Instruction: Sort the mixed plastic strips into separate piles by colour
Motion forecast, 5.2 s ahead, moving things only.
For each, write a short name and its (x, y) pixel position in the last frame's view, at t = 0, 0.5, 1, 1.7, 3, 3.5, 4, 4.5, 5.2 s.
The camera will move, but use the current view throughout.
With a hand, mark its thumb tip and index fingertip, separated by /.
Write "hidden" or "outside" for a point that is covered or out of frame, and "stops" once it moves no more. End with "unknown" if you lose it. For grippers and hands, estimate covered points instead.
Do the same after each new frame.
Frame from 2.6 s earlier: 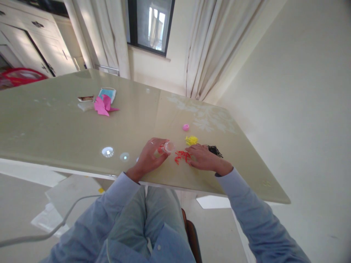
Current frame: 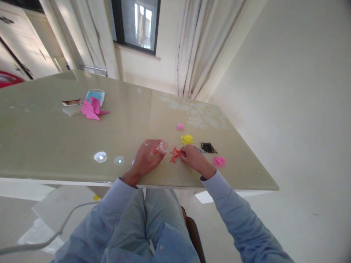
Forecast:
bunch of red plastic strips: (178, 153) (178, 153) (185, 150) (176, 143) (171, 143) (170, 139) (170, 138) (162, 141) hidden
right hand: (182, 155)/(182, 158) (183, 154)/(182, 158) (184, 149)/(184, 148) (175, 141)/(176, 140) (174, 141)/(169, 142) (170, 139)/(171, 138) (172, 136)/(170, 134) (161, 142)/(161, 143) (167, 135)/(165, 139)

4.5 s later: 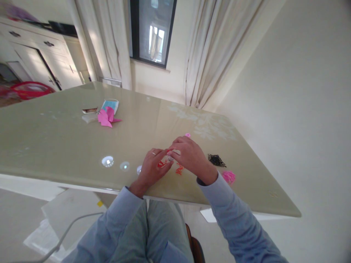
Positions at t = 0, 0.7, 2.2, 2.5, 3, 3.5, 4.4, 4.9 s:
small clear plastic bottle: (168, 159) (171, 158) (184, 155) (199, 155) (202, 157) (203, 158) (199, 163) (195, 165)
bunch of red plastic strips: hidden hidden hidden hidden hidden (184, 167) (181, 154) (193, 161)
left hand: (171, 160)/(170, 151) (171, 160)/(171, 151) (171, 165)/(172, 152) (180, 171)/(177, 158) (186, 178)/(186, 162) (181, 169)/(181, 169) (188, 152)/(183, 155) (197, 162)/(194, 166)
right hand: (168, 153)/(169, 153) (175, 146)/(173, 150) (186, 156)/(186, 145) (203, 155)/(203, 144) (209, 151)/(205, 144) (208, 151)/(205, 144) (196, 164)/(195, 154) (192, 170)/(190, 158)

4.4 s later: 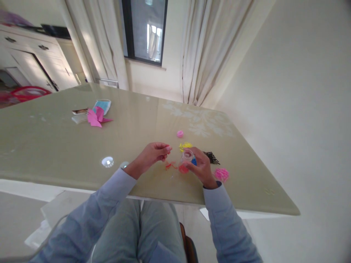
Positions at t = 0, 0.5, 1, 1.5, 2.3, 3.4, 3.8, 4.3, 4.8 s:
small clear plastic bottle: (186, 161) (182, 163) (181, 164) (183, 166) (183, 168) (161, 150) (148, 149) stops
bunch of red plastic strips: (168, 152) (176, 159) (178, 155) (184, 159) hidden hidden hidden hidden hidden
left hand: (174, 150)/(171, 153) (179, 160)/(178, 164) (179, 156)/(182, 156) (182, 159)/(185, 162) (180, 157)/(188, 159) (163, 156)/(159, 146) (150, 154)/(145, 146) stops
right hand: (183, 162)/(183, 151) (178, 168)/(177, 156) (177, 171)/(176, 157) (177, 169)/(177, 160) (180, 168)/(180, 159) (184, 158)/(182, 151) (174, 168)/(165, 157) (170, 173)/(164, 169) (174, 172)/(165, 167)

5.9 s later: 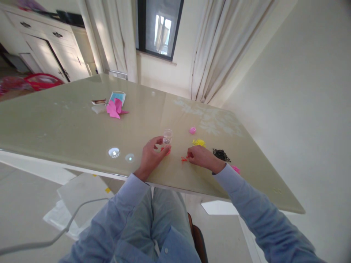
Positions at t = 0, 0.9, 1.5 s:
small clear plastic bottle: (167, 141) (175, 150) (176, 151)
bunch of red plastic strips: (186, 159) (193, 147) (186, 148)
left hand: (168, 146)/(164, 138) (175, 154)/(175, 146) (175, 155)/(176, 146)
right hand: (191, 157)/(190, 159) (192, 150)/(192, 149) (191, 148)/(185, 149)

